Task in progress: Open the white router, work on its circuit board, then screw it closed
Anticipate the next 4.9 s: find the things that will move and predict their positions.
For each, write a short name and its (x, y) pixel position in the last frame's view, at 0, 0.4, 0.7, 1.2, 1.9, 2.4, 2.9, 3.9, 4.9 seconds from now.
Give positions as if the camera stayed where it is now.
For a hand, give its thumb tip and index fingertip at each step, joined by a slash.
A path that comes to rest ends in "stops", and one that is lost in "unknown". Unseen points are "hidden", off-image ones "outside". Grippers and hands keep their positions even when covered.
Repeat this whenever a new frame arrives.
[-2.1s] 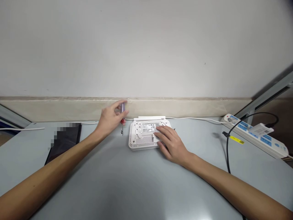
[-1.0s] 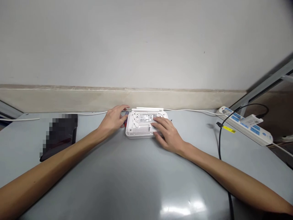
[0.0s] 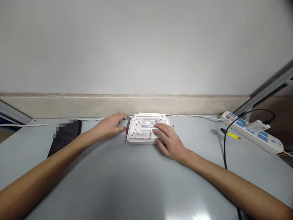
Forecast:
left hand: (126, 126)/(128, 118) (123, 130)/(125, 125) (127, 130)/(126, 127) (126, 129)/(126, 128) (125, 129)/(125, 131) (120, 120)/(120, 121) (120, 128)/(120, 131) (129, 124)/(133, 122) (131, 124)/(132, 123)

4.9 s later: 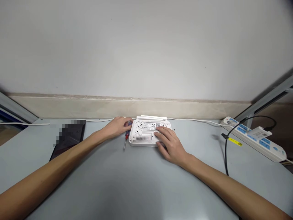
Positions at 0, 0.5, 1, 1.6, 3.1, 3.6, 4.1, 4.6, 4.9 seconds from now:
screwdriver with purple and red handle: (127, 134) (127, 133) (145, 121) (162, 129) (157, 128) (158, 128) (162, 129) (160, 132) (160, 130)
left hand: (133, 126)/(135, 125) (132, 122)/(132, 123) (141, 111)/(140, 112) (161, 131)/(159, 133) (157, 130)/(157, 130) (158, 131)/(157, 132) (157, 130)/(157, 133) (159, 131)/(157, 138) (154, 126)/(156, 129)
right hand: (159, 144)/(154, 135) (159, 143)/(154, 135) (159, 142)/(155, 130) (171, 127)/(163, 130) (167, 130)/(174, 141) (169, 133)/(161, 133) (169, 131)/(164, 128) (164, 132)/(164, 138) (164, 131)/(164, 137)

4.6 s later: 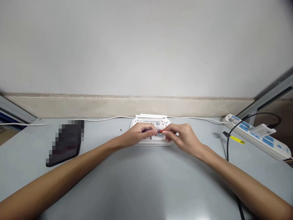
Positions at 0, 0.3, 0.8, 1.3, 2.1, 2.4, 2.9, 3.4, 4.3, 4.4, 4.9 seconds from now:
screwdriver with purple and red handle: (159, 131) (159, 129) (161, 129) (163, 128) (165, 125) (174, 127) (185, 122) (181, 130) (181, 133) (180, 134) (179, 134)
left hand: (158, 131)/(156, 138) (153, 125)/(155, 128) (154, 128)/(152, 123) (155, 129)/(156, 122) (155, 133)/(151, 128) (156, 132)/(150, 132) (159, 127)/(154, 130) (167, 132)/(166, 120) (168, 147)/(169, 124) (168, 147)/(169, 123) (167, 147)/(168, 126)
right hand: (164, 131)/(163, 137) (164, 130)/(163, 136) (167, 129)/(161, 128) (164, 130)/(160, 127) (169, 122)/(163, 125) (175, 116)/(173, 123) (179, 113)/(181, 119) (185, 131)/(185, 135) (188, 135)/(192, 140) (191, 135)/(192, 142) (187, 138)/(186, 141)

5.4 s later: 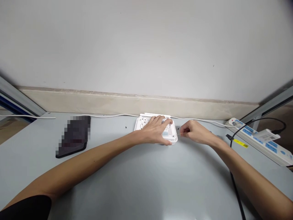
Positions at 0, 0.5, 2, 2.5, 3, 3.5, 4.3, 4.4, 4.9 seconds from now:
screwdriver with purple and red handle: (185, 131) (184, 132) (181, 141) (179, 151) stops
left hand: (172, 145)/(172, 126) (171, 147)/(172, 128) (172, 147)/(175, 123) (158, 144)/(163, 120) (153, 143)/(158, 122) stops
right hand: (185, 136)/(183, 139) (186, 137)/(184, 140) (178, 129)/(177, 129) (178, 129)/(174, 124) (178, 125)/(175, 124) (168, 136)/(166, 120) (167, 146)/(164, 123) stops

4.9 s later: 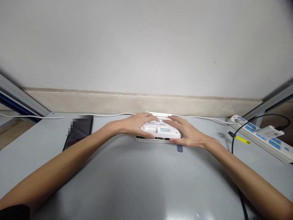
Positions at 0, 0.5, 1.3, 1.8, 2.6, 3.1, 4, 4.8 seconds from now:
white vented router cover: (158, 127) (160, 122) (158, 113) stops
left hand: (154, 138)/(159, 121) (156, 127)/(158, 123) (157, 112)/(160, 101) (161, 116)/(161, 102) stops
right hand: (170, 143)/(165, 121) (173, 127)/(168, 120) (169, 110)/(165, 107) stops

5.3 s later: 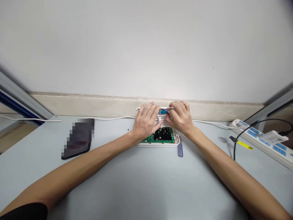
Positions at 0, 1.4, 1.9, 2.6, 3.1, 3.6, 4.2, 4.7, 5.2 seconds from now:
white vented router cover: (158, 116) (158, 116) (158, 116) (158, 116) (159, 104) (156, 110) stops
blue fiber cable plug: (167, 112) (168, 113) (169, 113) (161, 141) stops
left hand: (161, 120)/(161, 107) (160, 120)/(161, 107) (160, 120)/(161, 107) (160, 120)/(161, 106) (164, 145)/(170, 136) (163, 164)/(174, 151) (162, 157)/(174, 151) (162, 155)/(175, 151) (163, 138)/(168, 132)
right hand: (170, 112)/(169, 114) (172, 113)/(171, 117) (173, 114)/(173, 118) (172, 115)/(171, 108) (177, 102)/(177, 100) (171, 106)/(172, 105) (169, 109)/(170, 107) (171, 108)/(171, 106) (170, 111)/(172, 105)

